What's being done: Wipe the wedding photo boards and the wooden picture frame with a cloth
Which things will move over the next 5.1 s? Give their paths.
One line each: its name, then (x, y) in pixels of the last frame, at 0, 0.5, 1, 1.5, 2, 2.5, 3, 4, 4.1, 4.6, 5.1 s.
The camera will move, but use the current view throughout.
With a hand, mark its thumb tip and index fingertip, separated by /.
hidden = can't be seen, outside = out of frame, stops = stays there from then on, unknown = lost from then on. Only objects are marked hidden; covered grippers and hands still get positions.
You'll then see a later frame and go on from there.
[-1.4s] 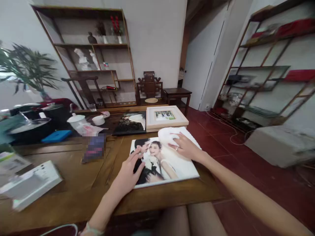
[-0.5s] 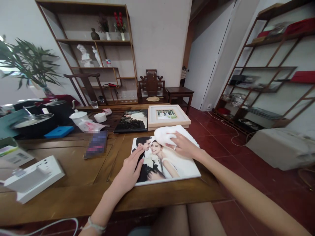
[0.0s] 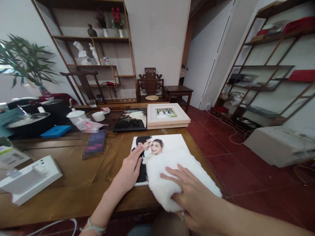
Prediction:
white fluffy cloth: (178, 176) (176, 136) (175, 168) (172, 137) (176, 168) (170, 142) (165, 151) (173, 152) (173, 145) (164, 164) (166, 138)
right hand: (174, 213)/(165, 199) (166, 141)/(167, 141) (172, 200)/(166, 193) (160, 144)/(160, 145) (169, 194)/(162, 186) (157, 155)/(155, 154) (154, 166)/(151, 161) (161, 165)/(160, 162) (160, 156)/(159, 154) (162, 193)/(156, 191) (154, 144)/(157, 148)

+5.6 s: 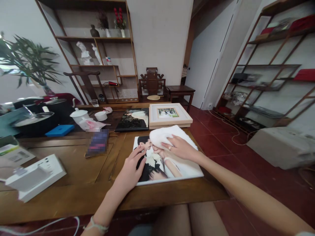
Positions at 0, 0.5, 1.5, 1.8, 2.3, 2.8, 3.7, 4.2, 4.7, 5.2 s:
white fluffy cloth: (172, 137) (183, 137) (181, 136) (185, 160) (181, 138) (185, 171) (185, 163) (181, 151) (172, 140) (175, 175)
right hand: (163, 144)/(162, 145) (174, 143)/(173, 145) (173, 141)/(173, 143) (183, 183)/(176, 183) (171, 142)/(170, 143) (186, 203)/(177, 199) (180, 189)/(173, 186) (169, 169)/(166, 165) (160, 151)/(158, 148) (160, 212)/(159, 200)

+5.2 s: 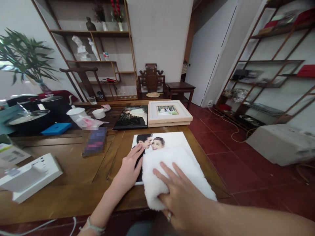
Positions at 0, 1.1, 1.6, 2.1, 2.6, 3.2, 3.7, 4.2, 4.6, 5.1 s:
white fluffy cloth: (175, 174) (181, 151) (162, 163) (177, 142) (159, 138) (184, 140) (184, 164) (179, 134) (186, 170) (180, 135)
left hand: (142, 157)/(145, 147) (144, 157)/(146, 147) (137, 154)/(142, 144) (145, 158)/(148, 152) (145, 159)/(147, 153) (145, 157)/(147, 152) (145, 158)/(147, 152) (146, 158)/(147, 153) (145, 157)/(146, 148) (145, 157)/(145, 149)
right hand: (159, 213)/(158, 200) (170, 167)/(165, 164) (156, 191)/(149, 190) (166, 150)/(168, 151) (149, 146)/(151, 147) (175, 146)/(173, 146) (180, 191)/(174, 189) (168, 141)/(170, 143) (180, 202)/(174, 198) (169, 139)/(170, 140)

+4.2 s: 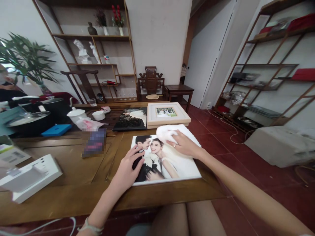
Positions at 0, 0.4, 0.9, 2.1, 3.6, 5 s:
white fluffy cloth: (177, 135) (183, 170) (178, 136) (177, 143) (167, 135) (174, 172)
right hand: (167, 142)/(168, 144) (177, 201)/(171, 197) (168, 140)/(169, 141) (171, 158)/(166, 156) (155, 146)/(153, 143) (173, 204)/(161, 200)

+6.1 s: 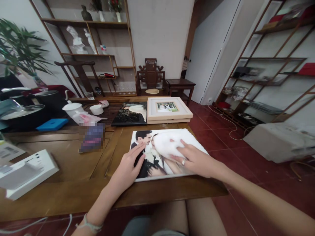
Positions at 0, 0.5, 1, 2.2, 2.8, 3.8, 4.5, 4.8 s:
white fluffy cloth: (177, 144) (153, 132) (184, 134) (184, 167) (179, 133) (178, 142) (173, 132) (175, 174)
right hand: (173, 158)/(172, 160) (140, 142)/(142, 143) (178, 143)/(177, 146) (179, 193)/(176, 194) (168, 142)/(166, 142) (174, 158)/(169, 157) (164, 142)/(159, 141) (169, 212)/(163, 202)

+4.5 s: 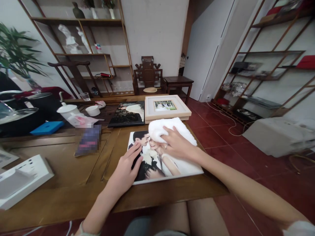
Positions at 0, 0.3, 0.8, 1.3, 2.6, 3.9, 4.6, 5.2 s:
white fluffy cloth: (171, 132) (174, 175) (164, 132) (177, 183) (173, 135) (178, 152) (184, 177) (180, 133)
right hand: (162, 142)/(157, 141) (168, 216)/(162, 205) (153, 145)/(152, 144) (172, 235)/(162, 219) (160, 141)/(162, 146) (174, 171)/(171, 171) (182, 219)/(167, 203) (170, 142)/(168, 143)

